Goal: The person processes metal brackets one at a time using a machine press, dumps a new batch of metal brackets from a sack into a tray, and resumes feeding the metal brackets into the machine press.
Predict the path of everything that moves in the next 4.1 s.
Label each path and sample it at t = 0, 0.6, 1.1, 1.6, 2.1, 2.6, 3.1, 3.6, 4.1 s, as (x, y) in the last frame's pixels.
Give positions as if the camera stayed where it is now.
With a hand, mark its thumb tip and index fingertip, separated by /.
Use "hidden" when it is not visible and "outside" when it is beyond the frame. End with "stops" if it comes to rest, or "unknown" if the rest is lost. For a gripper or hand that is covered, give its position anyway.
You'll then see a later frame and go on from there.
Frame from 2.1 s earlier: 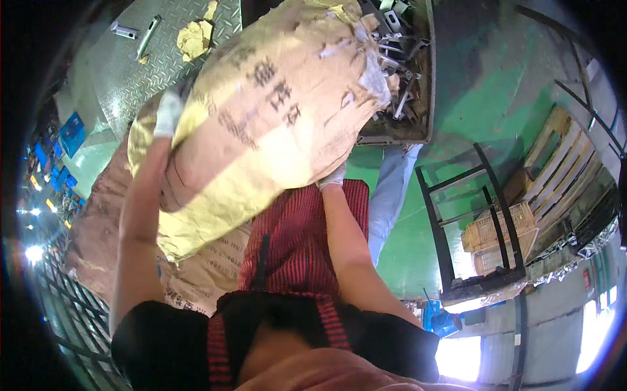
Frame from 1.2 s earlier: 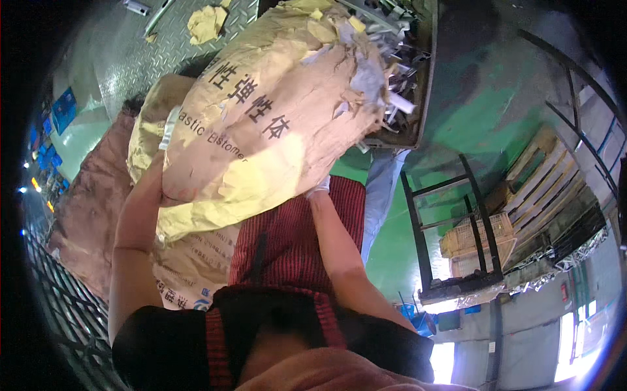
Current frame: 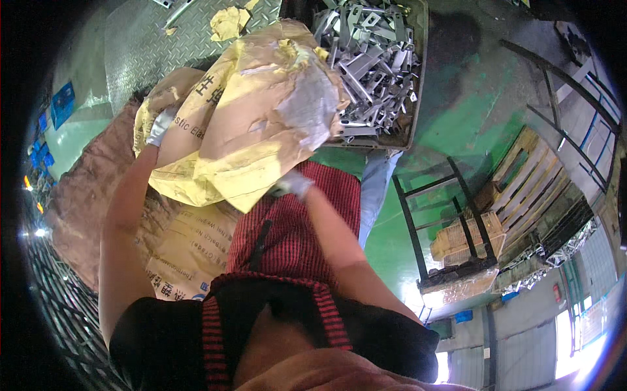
yellow-brown paper sack: (243, 117) (228, 127) (203, 119) (201, 149) (179, 158) (191, 134) (197, 132) (204, 148) (170, 143)
gray tray of metal brackets: (367, 70) (367, 70) (367, 70) (367, 70) (367, 70) (367, 70) (367, 70) (367, 70) (341, 72)
left hand: (191, 105)/(196, 102) (277, 102)/(270, 63) (219, 130)/(216, 127) (187, 211)/(181, 212) (118, 238)/(118, 231) (138, 186)/(134, 187) (143, 173)/(139, 166) (284, 123)/(283, 110) (257, 78)/(266, 83)
right hand: (264, 184)/(261, 171) (230, 174)/(228, 154) (247, 143)/(244, 135) (304, 128)/(307, 125) (203, 200)/(194, 194) (169, 188)/(173, 160) (192, 132)/(207, 117) (378, 150)/(368, 149) (366, 145)/(357, 136)

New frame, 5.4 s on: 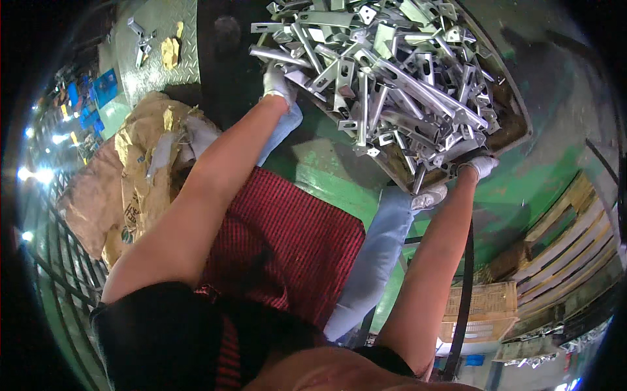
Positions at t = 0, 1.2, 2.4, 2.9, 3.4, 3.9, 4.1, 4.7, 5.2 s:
gray tray of metal brackets: (387, 83) (374, 94) (257, 120) (124, 117) (96, 79) (128, 27) (162, 32) outside outside
left hand: (276, 60)/(286, 58) (279, 8)/(268, 18) (133, 63)/(147, 58) (82, 171)/(119, 166) (75, 182)/(103, 170) (95, 171)/(125, 156) (118, 162)/(148, 150) (116, 140)/(143, 127) (136, 135)/(161, 119)
right hand: (495, 155)/(483, 151) (441, 206)/(431, 189) (477, 296)/(466, 253) unknown

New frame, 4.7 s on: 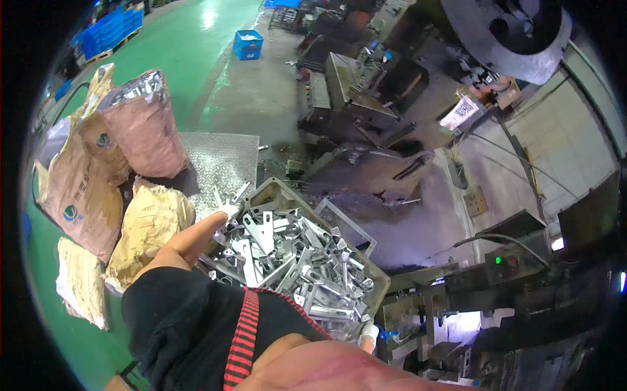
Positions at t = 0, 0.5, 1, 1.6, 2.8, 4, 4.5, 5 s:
gray tray of metal brackets: (292, 262) (297, 274) (295, 275) (301, 279) (299, 281) (349, 256) stops
slotted metal bracket: hidden hidden hidden hidden hidden hidden (333, 240) (392, 264)
left hand: (242, 204)/(235, 211) (232, 201)/(228, 208) (233, 200)/(240, 217) (248, 198)/(251, 213) (235, 207)/(236, 219) (302, 303)/(305, 295) (353, 236)/(338, 227) (426, 269)/(427, 261)
right hand: (371, 317)/(363, 322) (362, 338)/(368, 339) (356, 354)/(357, 359) (348, 361)/(344, 361) (357, 350)/(363, 348) (308, 320)/(327, 311) (359, 285)/(365, 282) outside

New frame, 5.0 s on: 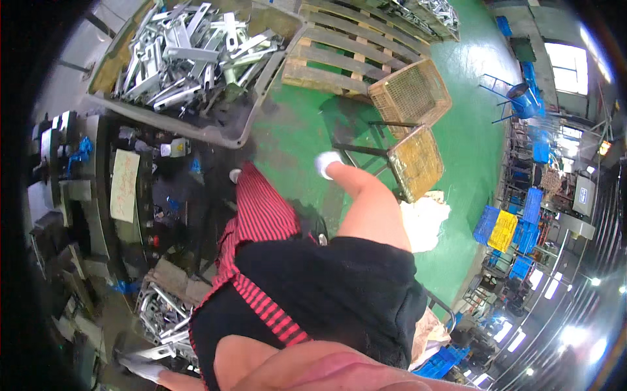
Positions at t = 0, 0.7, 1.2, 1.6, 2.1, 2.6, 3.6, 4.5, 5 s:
metal-frame stool with yellow seat: (397, 159) (397, 157) (351, 165) (255, 167) (238, 180) (223, 193) (205, 210) (191, 209) (194, 208)
slotted metal bracket: (152, 353) (128, 251) (115, 277) (135, 328) (127, 339) (103, 328) (97, 331) (109, 332) (101, 325)
left hand: (124, 357)/(120, 353) (101, 220)/(110, 228) (93, 261)/(103, 263) (108, 323)/(117, 319) (107, 338)/(112, 334) (80, 317)/(89, 320) (77, 322)/(86, 318) (90, 329)/(97, 325) (83, 315)/(92, 314)
right hand: (323, 169)/(322, 168) (387, 154)/(388, 148) (339, 201)/(338, 194) (241, 177)/(240, 169) (231, 215)/(235, 208) (211, 215)/(218, 212) (188, 214)/(196, 214) (182, 215)/(189, 215) (183, 215)/(190, 215)

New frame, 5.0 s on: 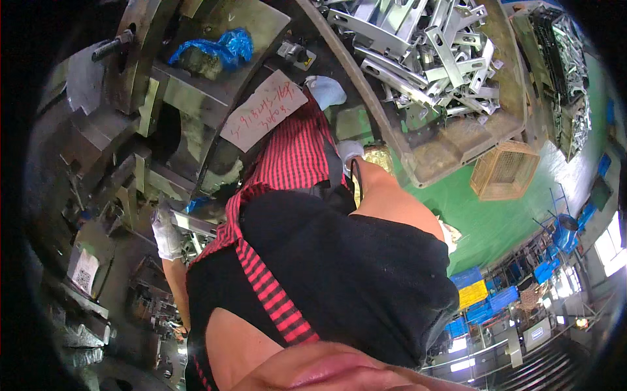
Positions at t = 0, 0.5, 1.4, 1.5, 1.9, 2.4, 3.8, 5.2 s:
metal-frame stool with yellow seat: (372, 164) (378, 177) hidden hidden hidden hidden hidden hidden
slotted metal bracket: (189, 223) (193, 235) (124, 202) (103, 178) (103, 151) (95, 133) hidden hidden
slotted metal bracket: hidden hidden hidden hidden hidden hidden (99, 160) (97, 124)
left hand: (163, 206)/(173, 203) (157, 215)/(175, 213) (135, 210)/(131, 193) (100, 187)/(105, 164) (131, 144)/(127, 138) (210, 261)/(207, 257) (111, 169)/(112, 152) (189, 245)/(184, 244)
right hand: (340, 148)/(342, 149) (355, 150)/(359, 136) (196, 179)/(188, 174) (200, 167)/(191, 163) (140, 172)/(136, 157) (107, 148)/(111, 134) outside (117, 137)/(120, 118)

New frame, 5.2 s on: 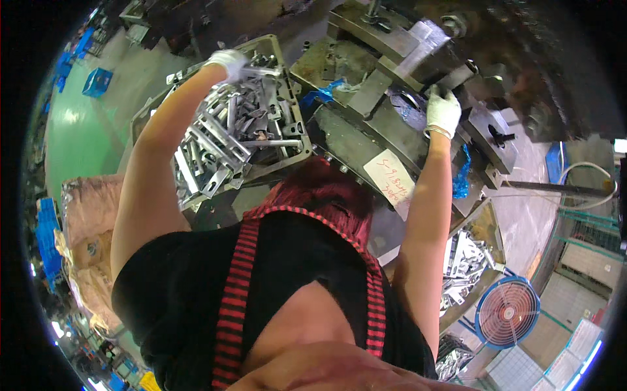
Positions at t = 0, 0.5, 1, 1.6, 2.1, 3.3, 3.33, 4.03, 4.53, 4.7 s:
slotted metal bracket: (257, 71) (287, 58) (461, 83) (454, 81) (452, 82) (488, 238) (488, 238) hidden hidden hidden
slotted metal bracket: hidden hidden hidden hidden (211, 113) (455, 80) (447, 76) (454, 74) (451, 75) (444, 76)
slotted metal bracket: hidden hidden hidden hidden hidden hidden hidden hidden (214, 69) (263, 74)
left hand: (237, 75)/(238, 68) (281, 40)/(300, 61) (446, 87)/(442, 78) (247, 90)/(249, 80) (213, 123)/(198, 126) (454, 80)/(442, 76) (442, 82)/(433, 78) (228, 132)/(222, 132) (213, 65)/(223, 60) (268, 77)/(278, 61)
right hand: (434, 85)/(439, 89) (421, 83)/(424, 87) (493, 216)/(493, 206) (434, 84)/(435, 85) (432, 83)/(433, 87) (456, 139)/(466, 134) (449, 125)/(457, 122) (433, 75)/(433, 78) (434, 78)/(438, 81) (429, 89)/(437, 92)

